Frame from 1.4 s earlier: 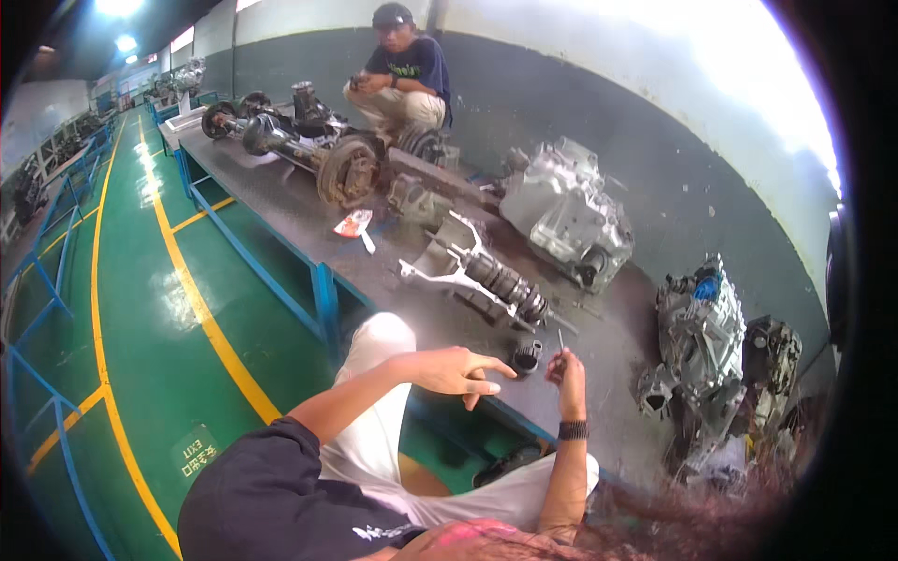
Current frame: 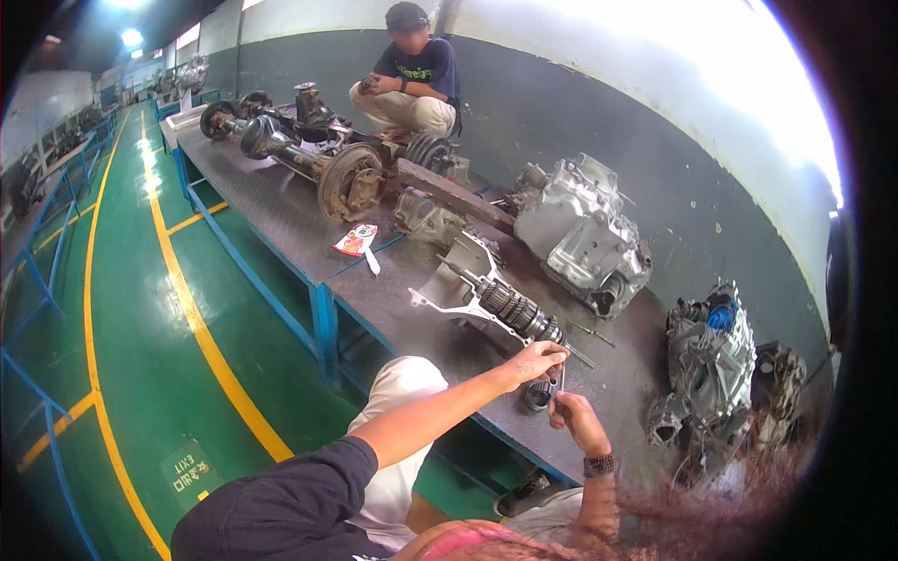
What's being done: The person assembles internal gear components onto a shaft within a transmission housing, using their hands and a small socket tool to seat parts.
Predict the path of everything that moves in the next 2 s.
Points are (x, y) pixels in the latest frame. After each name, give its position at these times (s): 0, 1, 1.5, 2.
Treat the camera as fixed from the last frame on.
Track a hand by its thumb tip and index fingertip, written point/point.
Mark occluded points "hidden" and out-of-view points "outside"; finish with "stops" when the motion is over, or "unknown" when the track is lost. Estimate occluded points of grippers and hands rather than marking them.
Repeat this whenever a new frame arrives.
small metal socket tool: (563, 383) (537, 405) stops
left hand: (566, 355)/(569, 352) (545, 343)/(547, 332) (533, 394)/(514, 401) (532, 391)/(535, 376)
right hand: (562, 390)/(555, 411) (534, 407)/(515, 420) (539, 404)/(518, 414) (536, 404)/(519, 413)

